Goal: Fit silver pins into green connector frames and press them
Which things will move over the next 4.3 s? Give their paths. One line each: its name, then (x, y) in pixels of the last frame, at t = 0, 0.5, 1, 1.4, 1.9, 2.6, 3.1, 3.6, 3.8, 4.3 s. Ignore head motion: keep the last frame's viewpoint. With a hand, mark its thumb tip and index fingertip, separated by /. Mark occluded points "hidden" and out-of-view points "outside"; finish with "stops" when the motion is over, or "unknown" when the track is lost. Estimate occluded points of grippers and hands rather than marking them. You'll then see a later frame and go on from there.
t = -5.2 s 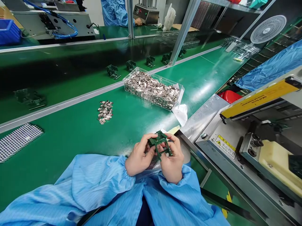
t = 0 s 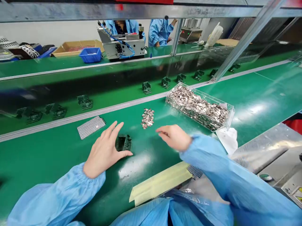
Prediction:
green connector frame: (124, 144) (123, 145) (161, 157) (192, 177) (187, 174) (196, 187) (214, 157) (212, 157) (212, 155) (204, 164)
small silver metal contact: hidden (142, 125) (178, 171) hidden hidden hidden hidden hidden hidden hidden
left hand: (132, 151)/(125, 123) (126, 152)/(124, 135) (167, 168)/(158, 148) (196, 189)/(190, 166) (185, 177)/(184, 165) (195, 190)/(194, 177) (218, 162)/(208, 151) (217, 162)/(206, 150) (218, 162)/(206, 149) (200, 166)/(199, 154)
right hand: (160, 134)/(154, 133) (147, 127)/(145, 129) (182, 168)/(181, 172) (195, 178)/(194, 182) (193, 177)/(191, 179) (200, 191)/(203, 193) (202, 177)/(193, 180) (192, 176)/(188, 184) (192, 181)/(192, 188) (212, 171)/(210, 169)

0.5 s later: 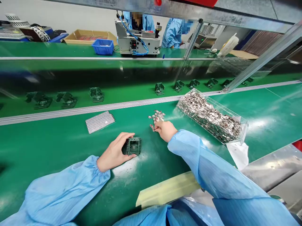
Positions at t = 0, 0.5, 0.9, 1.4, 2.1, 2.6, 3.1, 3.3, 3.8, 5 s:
green connector frame: (134, 146) (176, 165) (207, 191) (201, 187) (210, 202) (229, 173) (226, 172) (227, 171) (218, 178) hidden
small silver metal contact: (152, 127) (195, 184) hidden hidden hidden hidden hidden hidden hidden hidden
left hand: (135, 153)/(136, 136) (182, 178)/(172, 156) (212, 205)/(206, 180) (199, 190)/(198, 176) (209, 205)/(208, 192) (233, 179)/(222, 165) (231, 178)/(219, 163) (233, 179)/(219, 163) (214, 180)/(213, 167) unknown
right hand: (158, 129)/(155, 131) (200, 182)/(197, 185) (210, 193)/(209, 197) (208, 192)/(205, 193) (216, 208)/(218, 210) (213, 191)/(201, 192) (200, 188)/(194, 195) (199, 193)/(198, 199) (227, 188)/(225, 185) unknown

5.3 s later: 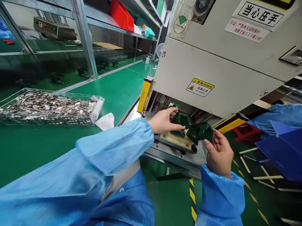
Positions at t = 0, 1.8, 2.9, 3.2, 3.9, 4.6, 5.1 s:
green connector frame: (181, 122) outside outside stops
left hand: (182, 129)/(178, 110) outside outside outside outside outside outside
right hand: (201, 139)/(210, 130) (50, 163)/(43, 162) outside outside outside outside outside/(5, 218)

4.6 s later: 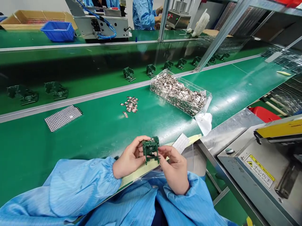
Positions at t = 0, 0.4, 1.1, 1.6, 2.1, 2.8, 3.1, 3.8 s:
green connector frame: (151, 149) (153, 152) (151, 153) (168, 165) (192, 138) (187, 141) (185, 145) (189, 151)
left hand: (152, 159)/(150, 141) (150, 156)/(152, 144) (152, 154)/(150, 146) (168, 165)/(168, 155) (199, 143)/(188, 133) (190, 144)/(184, 135) (183, 147)/(182, 136) (187, 151)/(187, 141)
right hand: (158, 153)/(157, 150) (156, 152)/(159, 153) (153, 154)/(162, 156) (175, 166)/(178, 169) (180, 154)/(173, 159) (186, 160)/(183, 161) (191, 149)/(189, 148) (195, 157)/(202, 147)

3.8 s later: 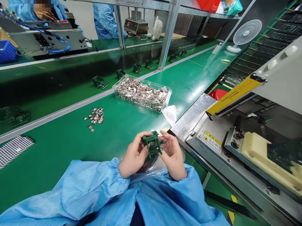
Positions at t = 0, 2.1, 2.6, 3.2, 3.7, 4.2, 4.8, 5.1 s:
green connector frame: (283, 154) (193, 148) (144, 93) (92, 85) stops
green connector frame: outside outside outside outside (49, 111) (64, 145) (85, 139) (115, 145)
small silver metal contact: hidden hidden hidden hidden (99, 141) (98, 143) (118, 149) (131, 153)
left hand: (151, 145)/(151, 135) (196, 153)/(201, 143) (139, 103)/(139, 89) (74, 94)/(57, 83) (49, 110)/(51, 102) (73, 156)/(50, 130) (90, 149)/(82, 135) (119, 153)/(111, 140)

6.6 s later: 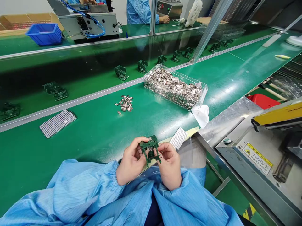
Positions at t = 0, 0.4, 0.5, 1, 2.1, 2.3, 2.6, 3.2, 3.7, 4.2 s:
green connector frame: (151, 149) (164, 155) (168, 144) (192, 134) (179, 135) (176, 136) (178, 138) (179, 140) (196, 154) hidden
left hand: (150, 150)/(149, 141) (163, 154)/(161, 144) (172, 146)/(166, 136) (200, 142)/(189, 131) (181, 138)/(176, 129) (175, 140)/(173, 130) (175, 142)/(175, 132) (175, 143)/(175, 133) (189, 154)/(192, 143) outside
right hand: (154, 149)/(158, 151) (176, 158)/(175, 158) (185, 157)/(181, 157) (178, 150)/(172, 154) (192, 152)/(189, 152) (188, 145)/(185, 144) (180, 142)/(178, 142) (180, 141)/(179, 141) (198, 165)/(213, 138) unknown

